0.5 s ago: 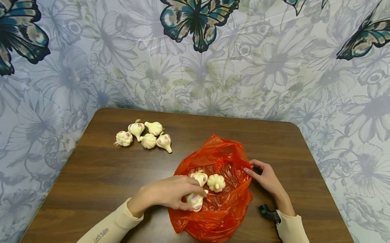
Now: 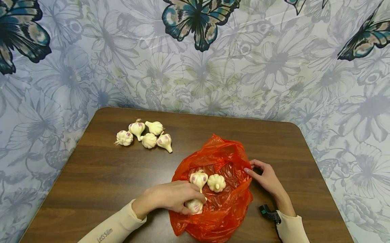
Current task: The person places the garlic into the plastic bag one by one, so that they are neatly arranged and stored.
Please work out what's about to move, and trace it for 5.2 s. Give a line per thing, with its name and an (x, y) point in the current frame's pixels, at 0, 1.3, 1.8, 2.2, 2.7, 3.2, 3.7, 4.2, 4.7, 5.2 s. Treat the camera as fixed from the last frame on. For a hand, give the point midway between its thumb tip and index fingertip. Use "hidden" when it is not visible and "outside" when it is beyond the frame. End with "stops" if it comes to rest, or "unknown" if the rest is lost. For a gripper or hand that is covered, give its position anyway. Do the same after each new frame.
left hand: (197, 211) (192, 188) (186, 178) (169, 161) (156, 152) (133, 141) (120, 139) (119, 139) (128, 141) (131, 142)

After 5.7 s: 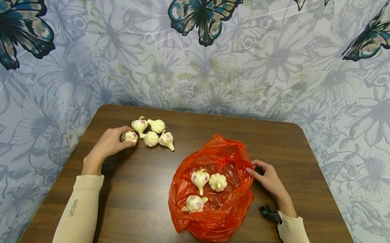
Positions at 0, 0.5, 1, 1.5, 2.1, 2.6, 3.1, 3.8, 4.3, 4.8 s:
purple-streaked garlic bulb: (130, 138) (120, 132) (125, 131) (139, 129) (158, 131) (170, 136) (180, 146) (195, 160) (208, 171) (218, 189)
left hand: (133, 138) (123, 132) (129, 130) (141, 130) (158, 134) (172, 140) (182, 149) (197, 161) (211, 174) (221, 192)

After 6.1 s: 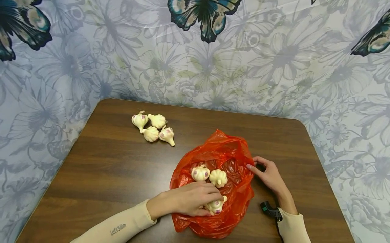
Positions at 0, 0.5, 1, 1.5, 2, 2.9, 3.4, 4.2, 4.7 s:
left hand: (218, 210) (219, 209) (217, 200) (215, 190) (204, 173) (180, 142) (160, 130) (155, 137) (157, 142)

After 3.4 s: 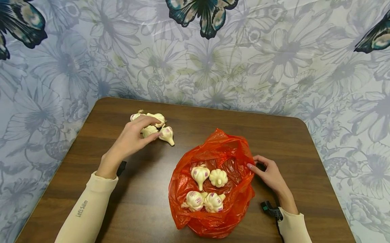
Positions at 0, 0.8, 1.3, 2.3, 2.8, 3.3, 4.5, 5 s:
white garlic bulb: (150, 132) (151, 138) (152, 140) (154, 139) (152, 137) (156, 137) (183, 146) (208, 146)
left hand: (159, 130) (154, 136) (156, 141) (157, 141) (156, 138) (161, 138) (190, 147) (216, 148)

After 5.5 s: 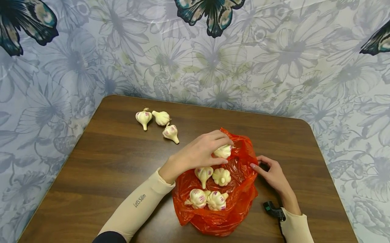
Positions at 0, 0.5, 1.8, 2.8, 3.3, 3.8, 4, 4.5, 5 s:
white garlic bulb: (222, 151) (222, 158) (216, 160) (211, 161) stops
left hand: (231, 155) (229, 162) (223, 162) (222, 151) (201, 138) (178, 132) (171, 130) (171, 132) (170, 135)

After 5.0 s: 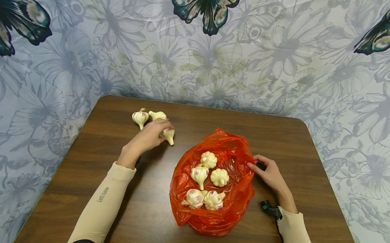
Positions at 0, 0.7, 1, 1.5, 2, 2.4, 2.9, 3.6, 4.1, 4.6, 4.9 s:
long-stemmed garlic bulb: (168, 134) (170, 134) (170, 136) (169, 135) (166, 129) (167, 127) (180, 128) (208, 129) (222, 133) (227, 140) (228, 145)
left hand: (168, 134) (168, 132) (172, 135) (174, 136) (171, 129) (172, 127) (186, 128) (216, 129) (231, 134) (236, 141) (237, 150)

